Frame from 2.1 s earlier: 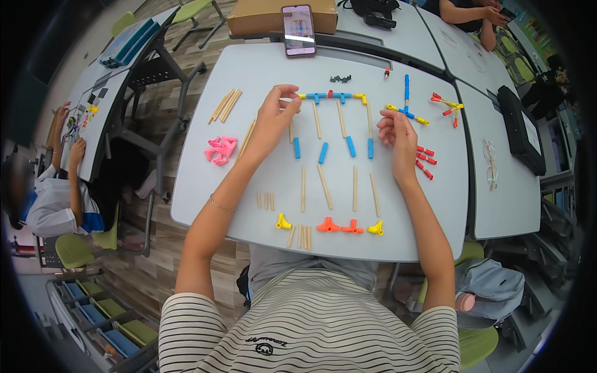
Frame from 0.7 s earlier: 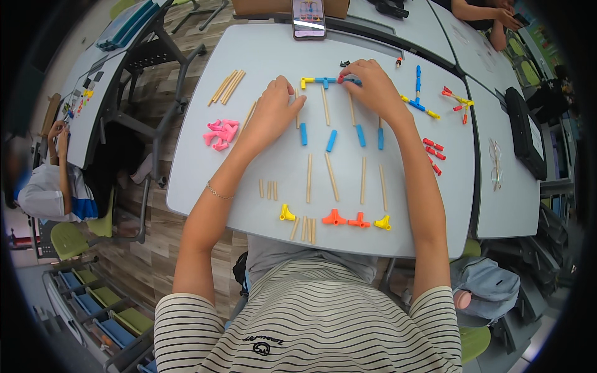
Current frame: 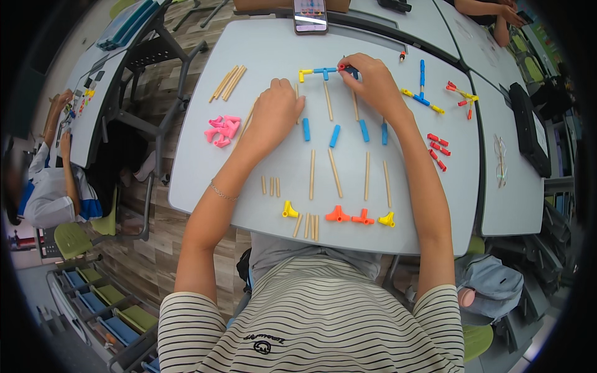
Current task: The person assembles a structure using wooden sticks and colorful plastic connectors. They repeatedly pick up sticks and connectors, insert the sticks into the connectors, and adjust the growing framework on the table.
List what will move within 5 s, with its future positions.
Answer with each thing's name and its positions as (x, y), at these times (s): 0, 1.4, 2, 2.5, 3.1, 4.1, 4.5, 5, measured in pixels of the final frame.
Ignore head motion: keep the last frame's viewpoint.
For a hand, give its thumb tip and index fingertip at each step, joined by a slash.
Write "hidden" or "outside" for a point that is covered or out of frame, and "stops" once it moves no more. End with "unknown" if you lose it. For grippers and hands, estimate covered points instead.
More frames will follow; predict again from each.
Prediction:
yellow, blue and red connector bar: (340, 68) (354, 65) (351, 70) (351, 67) (363, 56) (358, 58) (354, 60) (373, 72)
wooden stick: (298, 99) (319, 84) (317, 85) (313, 91) (320, 63) (318, 70) (314, 79) (334, 113)
wooden stick: (328, 102) (328, 102) (328, 102) (328, 102) (328, 89) (344, 85) (347, 80) (362, 111)
left hand: (300, 97)/(286, 99) (320, 83)/(327, 75) (317, 83)/(317, 68) (314, 77)/(319, 61) (326, 93)/(314, 93) (346, 78)/(360, 76) (346, 77)/(355, 76) (322, 51)/(345, 66)
right hand: (344, 73)/(345, 68) (359, 70)/(353, 59) (359, 75)/(350, 62) (359, 71)/(348, 57) (362, 60)/(358, 51) (363, 60)/(356, 53) (358, 66)/(352, 53) (362, 80)/(360, 67)

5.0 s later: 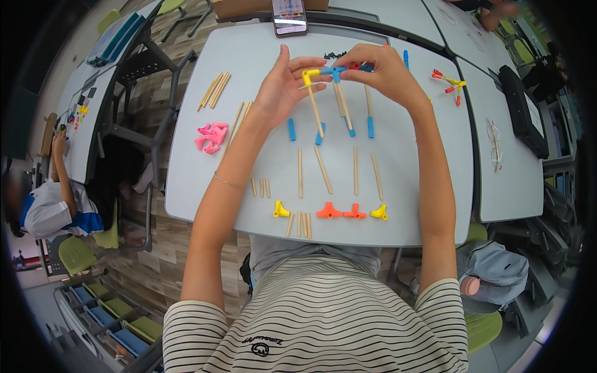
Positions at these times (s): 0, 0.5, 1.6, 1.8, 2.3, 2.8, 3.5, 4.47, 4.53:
yellow, blue and red connector bar: (353, 67) (300, 51) (297, 47) (295, 53) (294, 58) (295, 58) (269, 45) (299, 69) (308, 64)
wooden stick: (315, 111) (288, 107) (306, 104) (315, 106) (307, 112) (305, 118) (292, 101) (295, 137) (293, 138)
wooden stick: (345, 106) (312, 90) (321, 81) (327, 81) (324, 90) (321, 95) (303, 76) (314, 115) (313, 117)
wooden stick: (338, 101) (338, 101) (328, 47) (321, 50) (327, 56) (318, 54) (305, 43) (332, 91) (333, 93)
wooden stick: (368, 101) (368, 101) (368, 101) (368, 101) (368, 101) (368, 101) (368, 101) (353, 72) (355, 74)
left hand: (300, 52)/(324, 64) (293, 58)/(301, 67) (294, 57)/(303, 47) (298, 60)/(300, 40) (305, 58)/(303, 35) (305, 60)/(306, 35) (282, 43)/(283, 30) (310, 64)/(320, 63) (312, 66)/(322, 60)
right hand: (342, 76)/(339, 63) (344, 58)/(363, 62) (340, 51)/(332, 49) (334, 55)/(330, 54) (328, 56)/(334, 58) (329, 54)/(329, 63) (361, 74)/(383, 86) (358, 69)/(354, 67) (358, 70)/(355, 68)

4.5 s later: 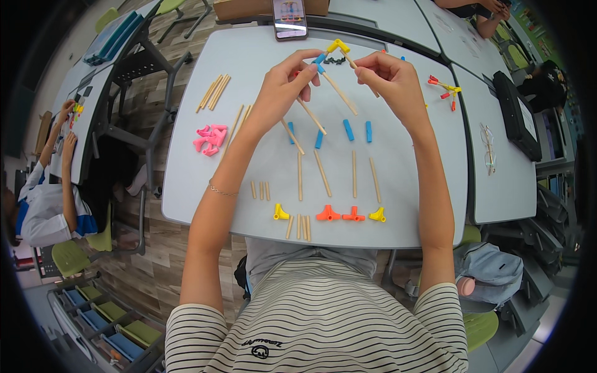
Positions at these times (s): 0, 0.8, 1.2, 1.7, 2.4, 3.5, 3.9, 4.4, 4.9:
yellow, blue and red connector bar: (310, 64) (315, 60) (316, 60) (318, 62) (323, 33) (357, 53) (363, 60) (347, 50) (336, 35)
wooden stick: (293, 136) (294, 136) (292, 137) (288, 134) (276, 69) (303, 81) (307, 77) (297, 80) (290, 73)
wooden stick: (313, 117) (314, 116) (314, 118) (309, 115) (306, 64) (337, 86) (334, 84) (324, 82) (319, 70)
wooden stick: (340, 92) (341, 92) (341, 94) (336, 93) (341, 67) (369, 99) (363, 100) (354, 90) (352, 71)
wooden stick: (361, 75) (367, 72) (365, 72) (362, 81) (366, 71) (385, 117) (382, 114) (378, 93) (375, 73)
left hand: (314, 66)/(324, 61) (317, 66)/(326, 45) (315, 66)/(328, 43) (315, 68)/(328, 48) (281, 47)/(301, 50) (315, 58)/(334, 71) (338, 89)/(342, 85) (310, 62)/(330, 67) (298, 53)/(321, 53)
right hand: (359, 71)/(355, 70) (360, 63)/(358, 65) (366, 59)/(351, 66) (355, 67)/(355, 72) (368, 57)/(363, 63) (353, 59)/(360, 44) (344, 64)/(349, 51) (337, 59)/(340, 41) (295, 132)/(308, 128)

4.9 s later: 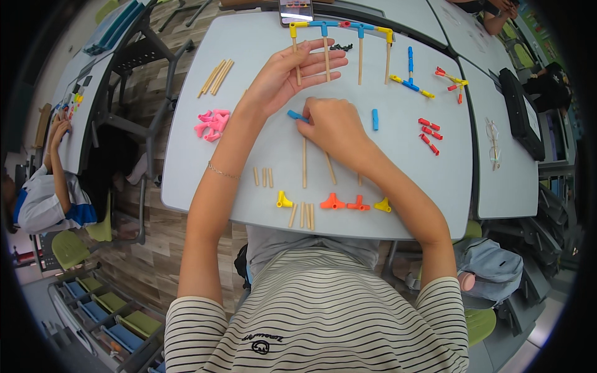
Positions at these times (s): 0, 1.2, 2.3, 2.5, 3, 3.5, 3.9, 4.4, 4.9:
yellow, blue and red connector bar: (345, 24) (369, 50) (345, 29) (349, 32) (320, 16) (349, 22) (373, 26) (385, 28) (356, 12)
wooden stick: (297, 62) (314, 91) (303, 79) (305, 82) (309, 72) (317, 71) (322, 74) (327, 73) (308, 62)
wooden stick: (326, 60) (350, 92) (339, 73) (339, 78) (335, 54) (348, 62) (360, 72) (365, 74) (344, 57)
wooden stick: (361, 62) (385, 93) (374, 68) (379, 73) (357, 41) (374, 56) (401, 72) (405, 76) (386, 53)
wooden stick: (388, 63) (412, 93) (401, 61) (410, 68) (371, 30) (394, 51) (431, 71) (436, 77) (418, 51)
blue straight tube connector: (297, 117) (318, 125) (315, 112) (317, 113) (333, 98) (333, 101) (332, 107) (334, 106) (322, 97)
left hand: (306, 41)/(329, 42) (316, 63)/(350, 70) (304, 55)/(336, 54) (306, 57)/(340, 58) (320, 60)/(339, 68) (320, 64)/(326, 79) (322, 67)/(327, 85) (328, 71)/(334, 87) (307, 56)/(315, 74)
right hand: (300, 122)/(314, 119) (321, 136)/(315, 132) (323, 123)/(319, 126) (320, 124)/(318, 127) (342, 108)/(334, 111) (337, 110)/(333, 113) (330, 115)/(328, 123) (332, 109)/(326, 118) (321, 118)/(340, 122)

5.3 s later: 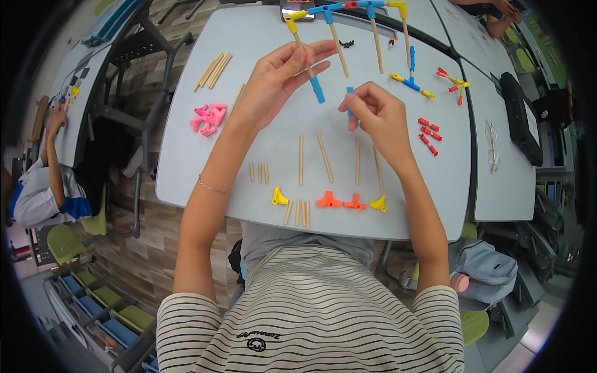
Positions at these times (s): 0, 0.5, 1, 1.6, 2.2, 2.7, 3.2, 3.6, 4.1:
yellow, blue and red connector bar: (350, 6) (357, 17) (361, 17) (325, 24) (337, 33) (336, 20) (350, 44) (392, 40) (400, 42)
wooden stick: (304, 56) (308, 61) (313, 65) (295, 88) (290, 87) (287, 76) (289, 88) (322, 52) (334, 52)
wooden stick: (340, 50) (343, 58) (347, 56) (324, 69) (321, 76) (323, 65) (326, 84) (355, 62) (364, 60)
wooden stick: (378, 47) (375, 56) (382, 57) (360, 54) (360, 69) (364, 56) (367, 91) (386, 85) (395, 86)
wooden stick: (407, 44) (400, 54) (409, 54) (387, 40) (389, 63) (397, 50) (405, 81) (409, 104) (416, 105)
blue straight tube connector: (317, 90) (317, 96) (323, 99) (312, 109) (302, 117) (301, 104) (294, 120) (312, 90) (324, 86)
blue straight tube connector: (350, 97) (345, 89) (354, 86) (341, 95) (330, 102) (334, 100) (328, 122) (343, 96) (352, 93)
left hand: (308, 50)/(309, 67) (311, 55)/(314, 69) (314, 58)/(318, 72) (317, 60)/(327, 58) (322, 64)/(327, 72) (320, 54)/(329, 62) (330, 72)/(334, 82) (325, 63)/(332, 66) (333, 79)/(336, 81)
right hand: (344, 100)/(347, 105) (343, 93)/(349, 93) (349, 91)/(357, 96) (333, 102)/(342, 94) (326, 105)/(328, 102) (333, 94)/(330, 90) (350, 58)/(357, 37) (365, 44)/(377, 32) (373, 45)/(387, 34)

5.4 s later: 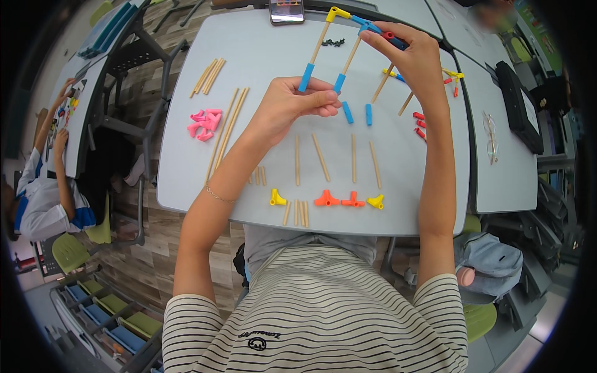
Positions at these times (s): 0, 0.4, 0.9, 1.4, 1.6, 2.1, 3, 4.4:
yellow, blue and red connector bar: (387, 35) (344, 58) (310, 34) (307, 31) (305, 30) (308, 31) (301, 40) (288, 31)
wooden stick: (319, 43) (290, 90) (273, 84) (270, 84) (268, 83) (271, 85) (287, 100) (280, 97)
wooden stick: (352, 54) (320, 89) (302, 72) (299, 70) (298, 70) (300, 72) (307, 84) (293, 83)
wooden stick: (382, 83) (357, 94) (338, 67) (338, 64) (339, 63) (341, 64) (342, 64) (321, 62)
wooden stick: (406, 103) (382, 110) (364, 61) (367, 57) (368, 56) (372, 58) (376, 47) (353, 42)
blue straight tube connector: (306, 77) (290, 121) (284, 115) (283, 114) (283, 114) (287, 116) (313, 120) (307, 118)
blue straight tube connector: (339, 85) (318, 123) (314, 104) (313, 103) (313, 103) (314, 107) (333, 109) (321, 108)
blue straight tube connector: (348, 113) (348, 113) (348, 113) (350, 99) (351, 95) (350, 96) (363, 91) (351, 96)
left hand: (334, 96)/(335, 92) (310, 69)/(330, 73) (280, 45)/(321, 53) unknown
right hand: (360, 42)/(374, 32) (330, 66)/(331, 49) (357, 95)/(370, 93) (350, 110)/(358, 108) (348, 105)/(355, 101) (349, 103)/(342, 93) (362, 99)/(355, 91) (370, 97)/(374, 100)

